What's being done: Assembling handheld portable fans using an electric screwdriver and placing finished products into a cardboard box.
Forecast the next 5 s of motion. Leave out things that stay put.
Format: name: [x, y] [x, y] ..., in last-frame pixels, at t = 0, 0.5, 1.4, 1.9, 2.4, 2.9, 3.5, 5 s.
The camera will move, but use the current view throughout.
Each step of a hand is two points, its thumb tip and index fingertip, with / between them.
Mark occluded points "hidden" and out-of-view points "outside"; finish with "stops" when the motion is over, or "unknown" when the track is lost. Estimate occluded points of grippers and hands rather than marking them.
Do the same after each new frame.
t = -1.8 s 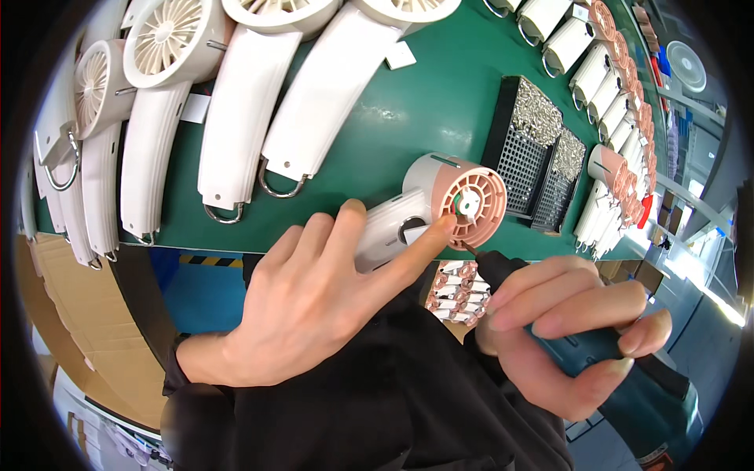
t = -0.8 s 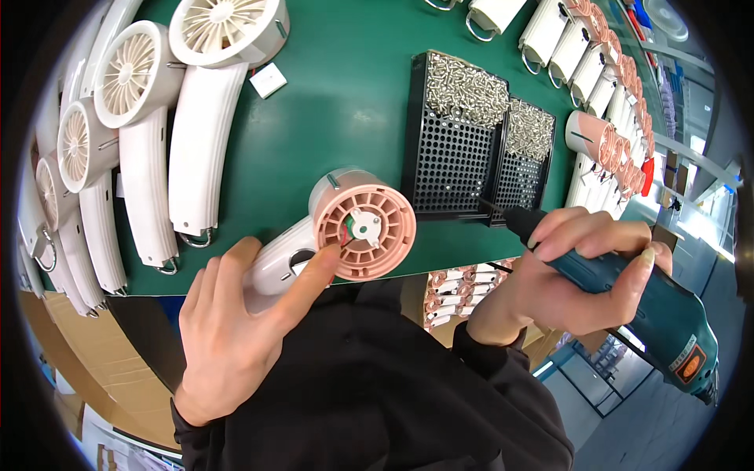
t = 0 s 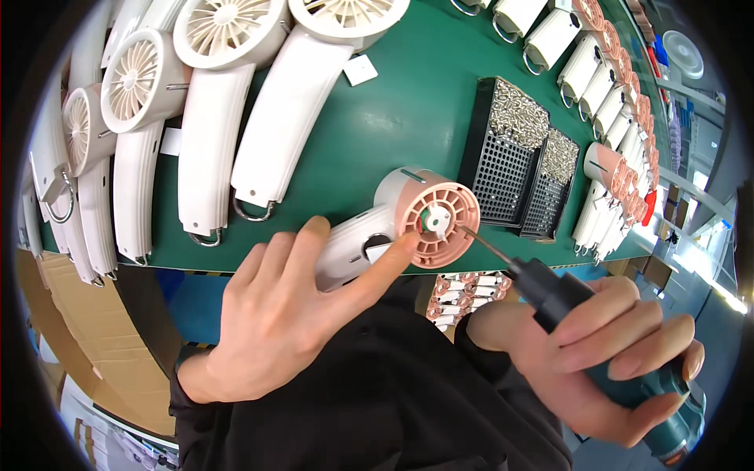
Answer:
teal electric screwdriver: [613, 359] [611, 374] [623, 398] [650, 215] [570, 184] [582, 213] stops
white and pink handheld fan: [386, 232] [387, 230] [376, 219] [380, 225] [394, 169] [587, 139] [624, 245] hidden
left hand: [325, 275]/[392, 241] [331, 280]/[408, 241] [323, 272]/[395, 232] [342, 271]/[386, 205] [375, 252]/[375, 113] [511, 246]/[595, 151] [425, 266]/[461, 253] [463, 282]/[485, 271]
right hand: [655, 431]/[688, 365] [641, 454]/[703, 352] [500, 280]/[582, 251] [633, 212]/[627, 213] [560, 203]/[579, 199] [549, 222]/[561, 165] [612, 245]/[613, 249] [633, 30]/[645, 27]

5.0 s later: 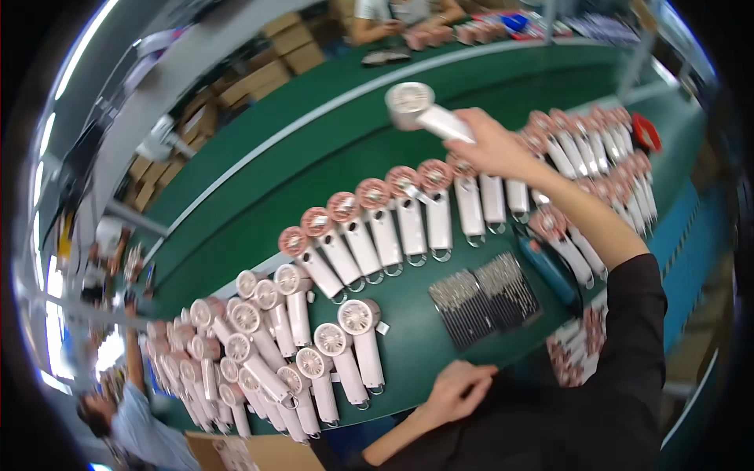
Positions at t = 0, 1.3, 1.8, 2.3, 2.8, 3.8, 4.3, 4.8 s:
teal electric screwdriver: [549, 270] [599, 315] [538, 314] [532, 313] [549, 318] [553, 319] [486, 395] [466, 400]
white and pink handheld fan: [431, 115] [408, 333] [409, 337] [411, 336] [416, 333] stops
left hand: [484, 378]/[486, 366] [414, 347]/[413, 331] [428, 354]/[422, 334] [431, 358]/[420, 334] [434, 356]/[423, 332] [431, 355]/[422, 333] [436, 354]/[427, 334] [436, 353]/[429, 335]
right hand: [448, 147]/[452, 119] [619, 299]/[597, 273] [527, 301]/[518, 283] [509, 300]/[513, 280] [540, 308]/[533, 284] [544, 308]/[532, 285] [488, 423]/[475, 385] [465, 428]/[459, 393]

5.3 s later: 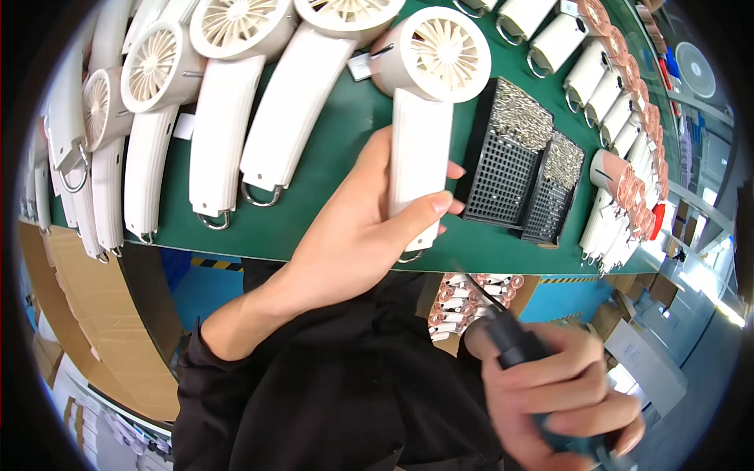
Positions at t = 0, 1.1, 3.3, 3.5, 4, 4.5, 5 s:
teal electric screwdriver: [554, 406] [645, 304] [659, 307] [652, 291] [648, 286] [650, 295] [634, 358]
white and pink handheld fan: [422, 127] [407, 262] [398, 206] [394, 206] [390, 210] [398, 217] [406, 217]
left hand: [453, 204]/[448, 148] [342, 286]/[402, 263] [343, 255]/[416, 198] [340, 255]/[406, 197] [344, 257]/[398, 205] [341, 262]/[406, 214] [340, 262]/[404, 222]
right hand: outside/[640, 443] [656, 266]/[660, 252] [681, 309]/[700, 275] [664, 264]/[674, 243] [667, 261]/[648, 241] [665, 270]/[673, 246] [676, 437]/[713, 355]

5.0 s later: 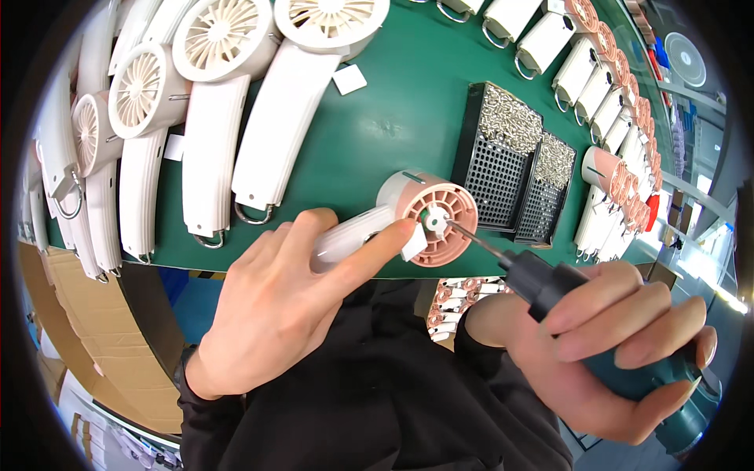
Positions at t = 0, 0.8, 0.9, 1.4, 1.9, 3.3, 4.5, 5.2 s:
teal electric screwdriver: [619, 353] [564, 355] [595, 352] [620, 385] [630, 315] [582, 385] [617, 386] [579, 180]
white and pink handheld fan: [389, 227] [389, 226] [392, 228] [393, 230] [388, 269] [429, 266] [428, 265] [377, 267]
left hand: [329, 275]/[387, 232] [334, 278]/[402, 232] [336, 277]/[403, 233] [328, 277]/[398, 229] [335, 310]/[394, 278] [368, 298]/[439, 272] [368, 300]/[443, 271] [351, 304]/[355, 237]
right hand: [668, 428]/[700, 348] [593, 366]/[650, 245] [605, 346]/[649, 245] [636, 457]/[696, 393] [641, 296]/[652, 281] [607, 440]/[640, 397] [578, 352]/[603, 326] [574, 201]/[588, 195]

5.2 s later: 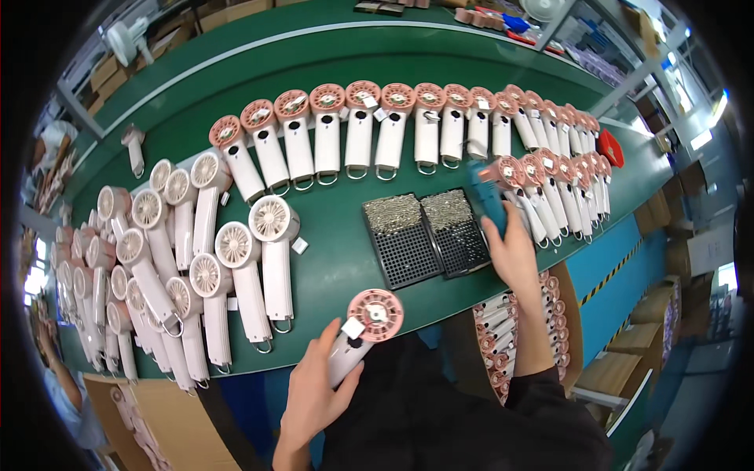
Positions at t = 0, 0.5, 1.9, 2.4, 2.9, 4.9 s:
white and pink handheld fan: [359, 336] [323, 287] [599, 181] hidden hidden hidden
left hand: [359, 367]/[334, 320] [354, 334]/[301, 291] [443, 334]/[439, 319] [410, 350]/[392, 353] unknown
right hand: [490, 217]/[505, 202] [407, 295]/[408, 272] [604, 180]/[603, 178] [595, 118]/[595, 93] unknown

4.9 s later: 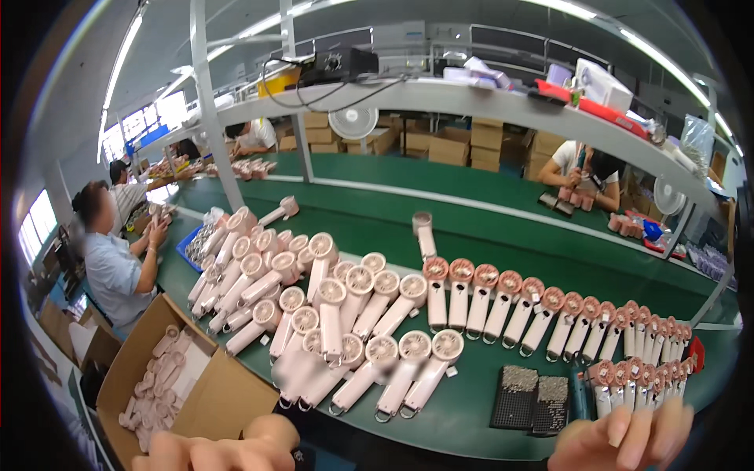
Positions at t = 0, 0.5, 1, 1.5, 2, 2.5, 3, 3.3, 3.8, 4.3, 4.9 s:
white and pink handheld fan: [424, 235] [424, 235] [424, 235] [424, 235] [433, 232] [388, 216] [333, 296] [330, 340] [289, 341] [285, 289] [294, 286]

